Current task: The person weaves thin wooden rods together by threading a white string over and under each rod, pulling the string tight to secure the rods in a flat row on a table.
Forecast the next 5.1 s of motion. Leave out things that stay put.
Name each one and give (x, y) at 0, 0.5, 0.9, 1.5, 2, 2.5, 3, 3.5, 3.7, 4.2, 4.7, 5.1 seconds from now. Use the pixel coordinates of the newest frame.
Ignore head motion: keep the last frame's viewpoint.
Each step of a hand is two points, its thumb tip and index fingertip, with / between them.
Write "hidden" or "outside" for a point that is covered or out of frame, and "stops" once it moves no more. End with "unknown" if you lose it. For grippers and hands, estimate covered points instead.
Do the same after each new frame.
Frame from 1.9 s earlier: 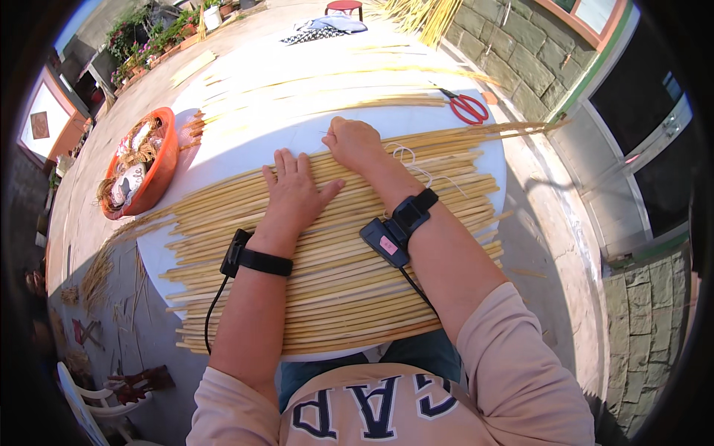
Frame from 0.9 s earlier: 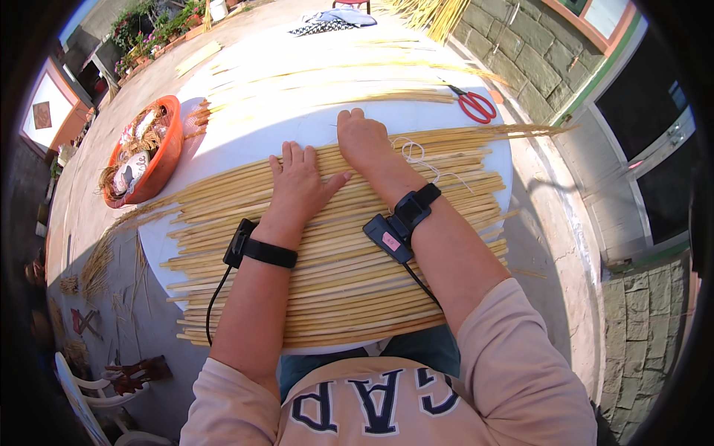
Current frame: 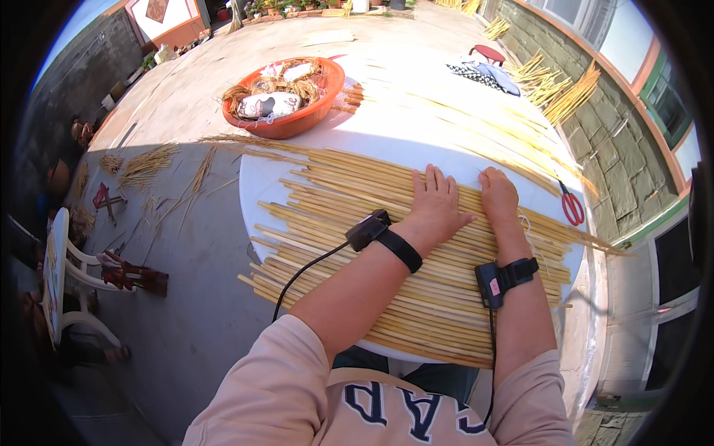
flat row of thin wooden rods: (430, 262) (430, 262) (430, 262) (423, 240) (423, 240) (404, 244) stops
left hand: (472, 216)/(448, 177) (474, 208)/(451, 172) (478, 206)/(460, 172) (432, 182)/(406, 154) (423, 162)/(400, 143) (244, 225)/(241, 193) (249, 260)/(256, 225) unknown
right hand: (482, 175)/(485, 178) (503, 170)/(503, 176) (490, 206)/(493, 202) (487, 203)/(492, 202) (491, 200)/(495, 198) (491, 204)/(495, 204) (491, 204)/(495, 208) (490, 203)/(495, 206) stops

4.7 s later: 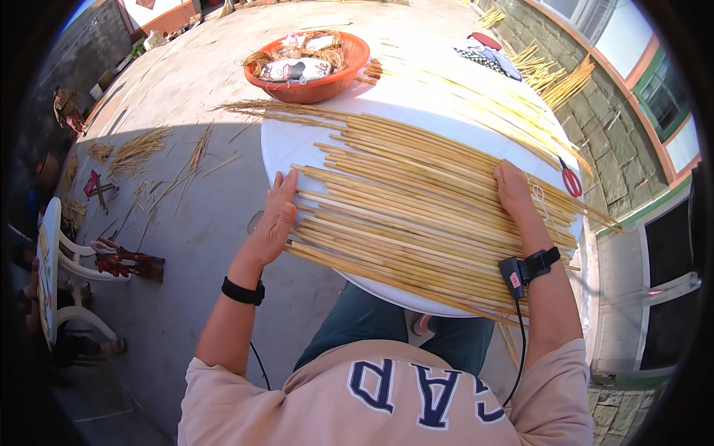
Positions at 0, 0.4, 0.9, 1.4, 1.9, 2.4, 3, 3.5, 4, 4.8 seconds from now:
thin wooden rod: hidden hidden (391, 299) (381, 284) (382, 282) (387, 285) (400, 292) stops
left hand: (292, 205)/(293, 173) (298, 208)/(293, 172) (287, 230)/(261, 192) (326, 265)/(336, 268) (328, 262)/(333, 266) (326, 261)/(332, 266) (376, 354)/(374, 343) (469, 152)/(474, 142) (479, 176)/(472, 150) (476, 176)/(467, 150)

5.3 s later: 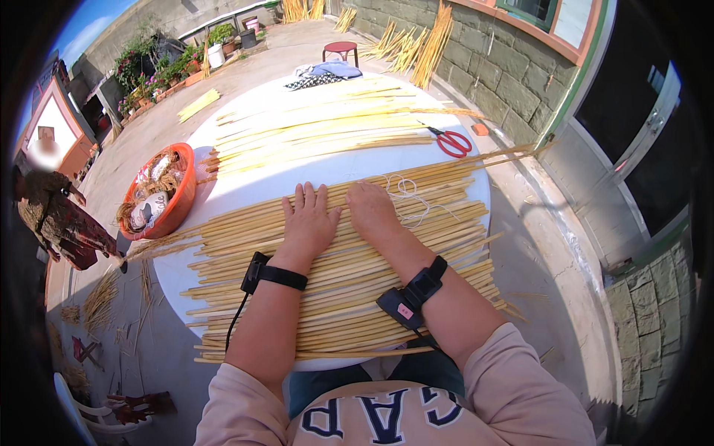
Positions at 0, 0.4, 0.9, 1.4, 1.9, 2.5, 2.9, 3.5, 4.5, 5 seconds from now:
white string with needle: (409, 196) (411, 197) (411, 197) (413, 197) (413, 197) (413, 196) (393, 211) (399, 202) (401, 201) (411, 204)
right hand: (354, 204)/(352, 197) (351, 203)/(352, 198) (350, 206)/(350, 198) (355, 202)/(354, 191) (358, 203)/(357, 194) (361, 178)/(364, 180) (373, 164)/(370, 172) (364, 148)/(372, 155) (338, 163)/(345, 164) (337, 163)/(343, 163)

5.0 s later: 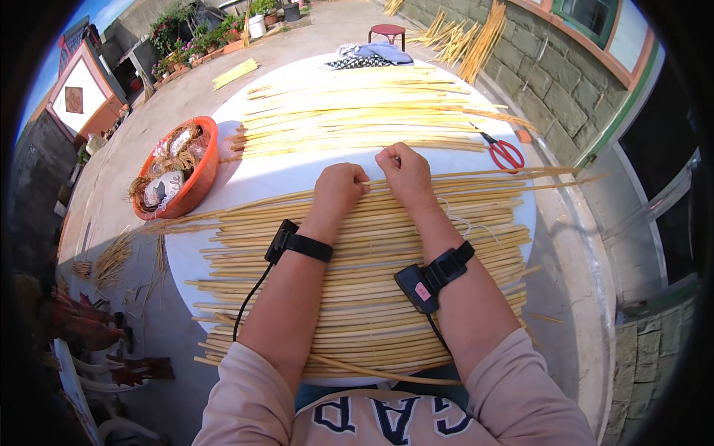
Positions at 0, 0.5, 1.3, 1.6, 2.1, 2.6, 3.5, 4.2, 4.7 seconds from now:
white string with needle: (452, 215) (451, 214) (454, 219) (454, 218) (416, 213) (458, 217) (425, 219) (423, 217) (421, 225)
right hand: (377, 158)/(385, 159) (386, 148)/(387, 151) (381, 151)/(380, 155) (384, 157)/(380, 157) (384, 163)/(385, 164) (384, 174)/(385, 172) (384, 183)/(389, 186) (386, 174)/(392, 173) (383, 190)/(386, 191)

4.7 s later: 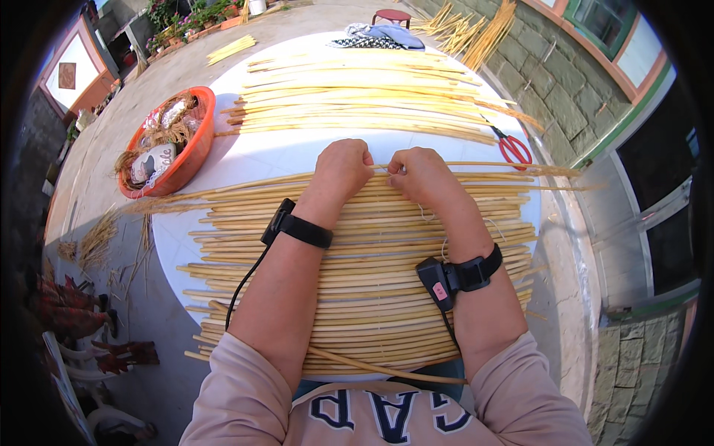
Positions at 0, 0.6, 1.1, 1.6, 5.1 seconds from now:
white string with needle: (430, 215) (460, 202) (460, 201) (433, 208) (428, 211)
right hand: (392, 176)/(395, 177) (385, 163)/(389, 163) (380, 159)/(381, 163) (389, 166)/(392, 168) (388, 188)/(395, 189)

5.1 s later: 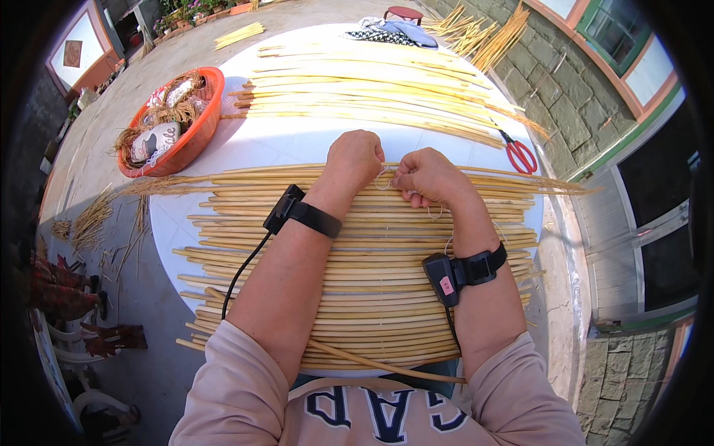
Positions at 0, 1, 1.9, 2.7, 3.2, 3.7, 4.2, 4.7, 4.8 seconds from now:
white string with needle: (433, 210) (430, 207) (458, 196) (475, 217) (463, 208) stops
long thin wooden rod: hidden (389, 164) (385, 160) (404, 163) (402, 165) (391, 168) stops
right hand: (395, 183)/(402, 185) (394, 183)/(402, 184) (389, 178)/(391, 181) (399, 179)/(403, 185) (402, 180)/(403, 188) (403, 175)/(402, 182) (399, 195)/(396, 199) stops

